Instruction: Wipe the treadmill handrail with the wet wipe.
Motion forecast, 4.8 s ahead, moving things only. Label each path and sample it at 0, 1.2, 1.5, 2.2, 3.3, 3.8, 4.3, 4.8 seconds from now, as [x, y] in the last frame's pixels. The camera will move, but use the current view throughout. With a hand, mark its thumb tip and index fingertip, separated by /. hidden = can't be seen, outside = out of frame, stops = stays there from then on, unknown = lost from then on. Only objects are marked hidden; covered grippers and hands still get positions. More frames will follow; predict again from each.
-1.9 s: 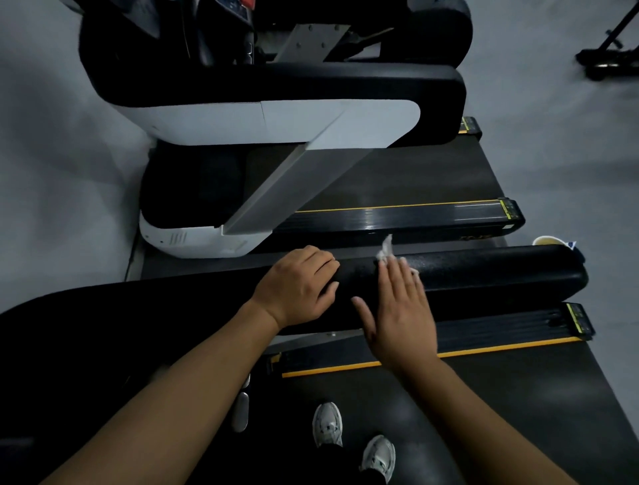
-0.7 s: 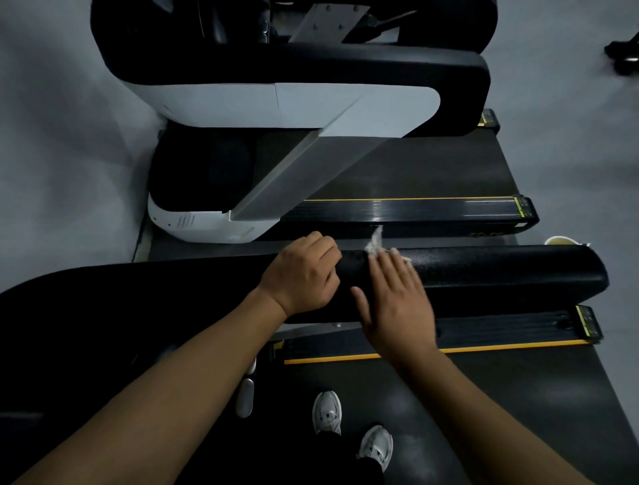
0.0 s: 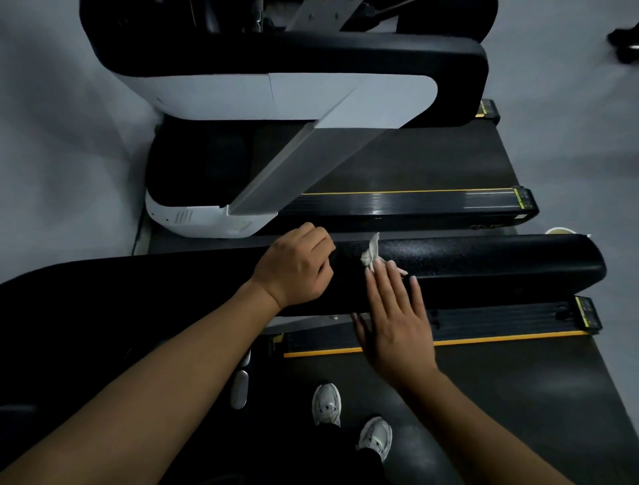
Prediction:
white wet wipe: [373, 256] [370, 254] [318, 240] [294, 237] [307, 267] [291, 269] [276, 259] [311, 245]
left hand: [325, 257]/[327, 251] [295, 267]/[296, 246] [295, 266]/[292, 247] [295, 265]/[291, 247] [273, 275]/[276, 245] [271, 275]/[269, 245] [266, 270]/[267, 246] [266, 273]/[267, 247]
right hand: [361, 310]/[378, 269] [356, 304]/[379, 262] [324, 273]/[338, 242] [289, 265]/[302, 241] [295, 328]/[313, 276] [288, 330]/[298, 277] [283, 318]/[296, 266] [302, 299]/[322, 250]

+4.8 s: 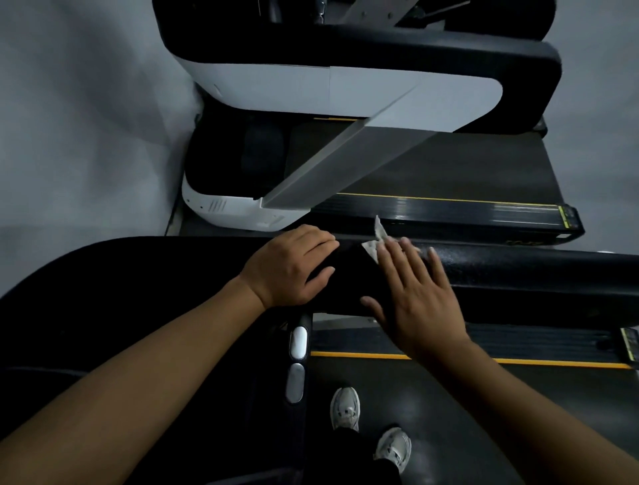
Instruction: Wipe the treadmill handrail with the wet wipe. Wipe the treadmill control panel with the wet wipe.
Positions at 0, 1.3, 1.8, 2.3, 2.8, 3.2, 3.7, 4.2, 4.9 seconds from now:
white wet wipe: [378, 240] [339, 253] [338, 241] [348, 237] [313, 244] [298, 253] [331, 253] [226, 443] [355, 455]
left hand: [329, 265]/[330, 239] [319, 255]/[318, 251] [315, 254]/[316, 253] [316, 253]/[317, 250] [250, 262]/[256, 244] [257, 269]/[258, 240] [286, 336]/[267, 300] outside outside
right hand: [366, 295]/[387, 247] [330, 313]/[341, 263] [327, 295]/[349, 249] [339, 291]/[359, 244] [320, 307]/[324, 253] [325, 306]/[307, 263] [359, 268]/[332, 258] [283, 423]/[235, 436] [377, 452]/[354, 445]

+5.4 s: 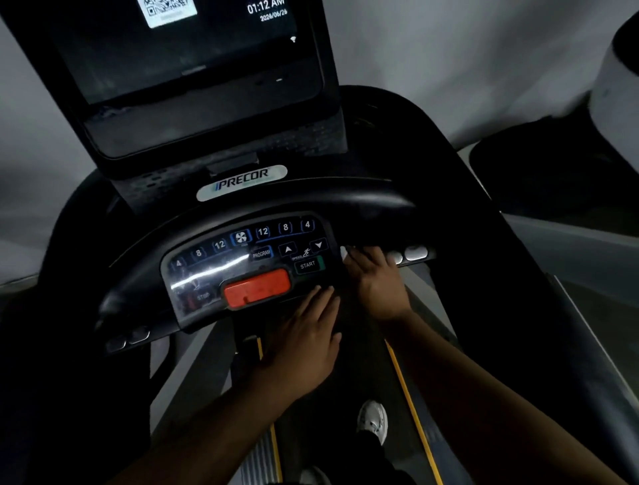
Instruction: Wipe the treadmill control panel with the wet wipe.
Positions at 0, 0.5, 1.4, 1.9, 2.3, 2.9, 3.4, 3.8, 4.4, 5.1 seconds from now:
white wet wipe: [345, 253] [351, 248] [368, 250] [402, 243] [402, 246] [430, 241] [421, 240] [352, 255] [350, 256] [303, 275]
left hand: [342, 329]/[337, 290] [337, 310]/[340, 259] [354, 307]/[356, 257] [361, 308]/[360, 257] [367, 308]/[364, 256] [366, 307]/[365, 257] [363, 308]/[364, 258] [323, 329]/[328, 283] [251, 351]/[252, 308] [188, 372]/[182, 325]
right hand: [349, 277]/[347, 252] [354, 301]/[359, 259] [365, 293]/[376, 256] [397, 278]/[420, 248] [392, 282]/[415, 251] [405, 277]/[432, 247] [402, 284]/[423, 246] [358, 307]/[354, 263] [360, 284]/[353, 260] [308, 292]/[306, 278]

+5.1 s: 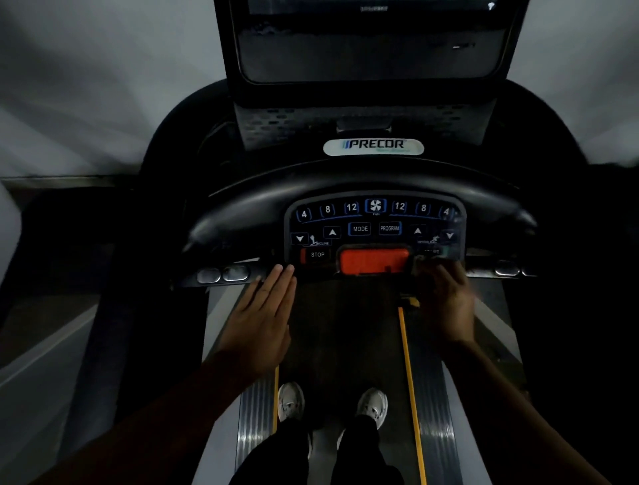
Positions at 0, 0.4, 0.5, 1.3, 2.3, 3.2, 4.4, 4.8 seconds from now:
white wet wipe: [421, 261] [432, 262] [422, 273] [272, 283] [240, 263] [250, 270] [239, 272] [207, 269]
left hand: [284, 325]/[287, 277] [288, 328]/[293, 279] [287, 329]/[294, 281] [235, 324]/[231, 280] [206, 327]/[193, 286] [198, 319]/[193, 291] [148, 343]/[136, 306] [150, 342]/[138, 308]
right hand: [422, 280]/[422, 265] [424, 284]/[425, 273] [414, 290]/[416, 279] [280, 291]/[277, 281] [238, 295]/[250, 254] [261, 307]/[254, 265] [262, 302]/[244, 263] [228, 294]/[210, 264]

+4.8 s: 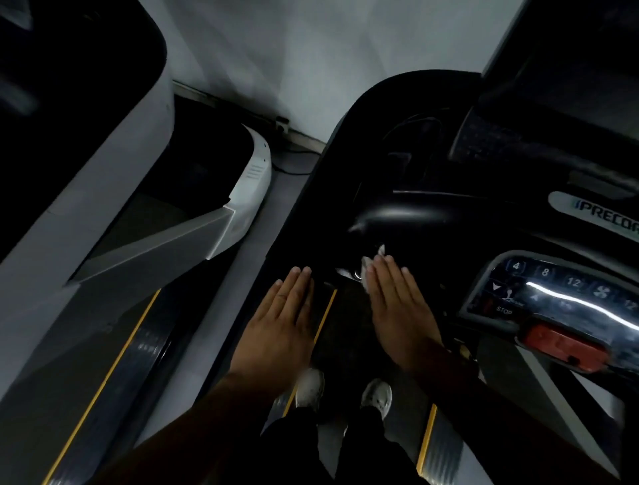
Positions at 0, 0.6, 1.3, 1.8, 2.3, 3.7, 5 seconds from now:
white wet wipe: [369, 267] [317, 209] [279, 240] [275, 232] [300, 201] [265, 251] [313, 271]
left hand: [309, 323]/[304, 281] [302, 323]/[298, 276] [305, 321]/[294, 274] [301, 322]/[291, 274] [296, 310]/[288, 274] [293, 310]/[275, 272] [292, 301]/[274, 274]
right hand: [381, 301]/[375, 264] [332, 216]/[319, 209] [300, 276]/[284, 236] [287, 241]/[282, 225] [311, 237]/[305, 195] [272, 266]/[268, 253] [293, 298]/[317, 269]

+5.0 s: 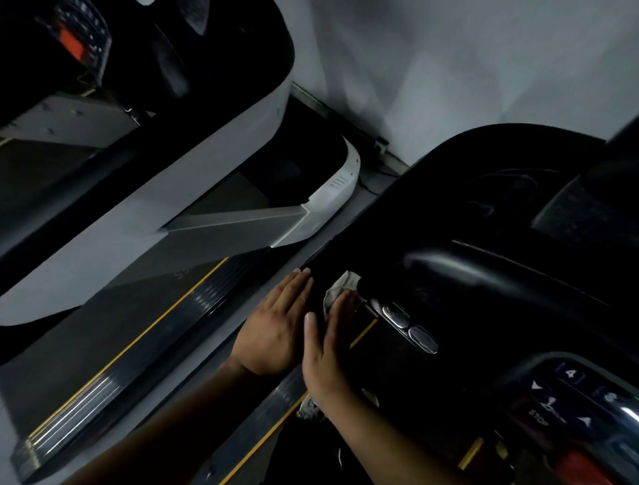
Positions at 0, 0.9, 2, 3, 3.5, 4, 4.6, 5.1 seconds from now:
white wet wipe: [340, 290] [296, 271] [286, 286] [297, 272] [294, 292] [292, 312] [326, 296] [312, 314]
left hand: [310, 310]/[305, 279] [271, 326]/[265, 302] [269, 325]/[260, 303] [272, 330]/[267, 310] [271, 328]/[267, 309] [274, 331]/[270, 310] [270, 367]/[274, 327] [267, 369]/[275, 331]
right hand: [311, 307]/[347, 290] [307, 274]/[305, 269] [304, 307]/[296, 275] [304, 320]/[309, 273] [305, 350]/[306, 301] [299, 371]/[307, 318] [279, 331]/[326, 303] [260, 347]/[311, 313]

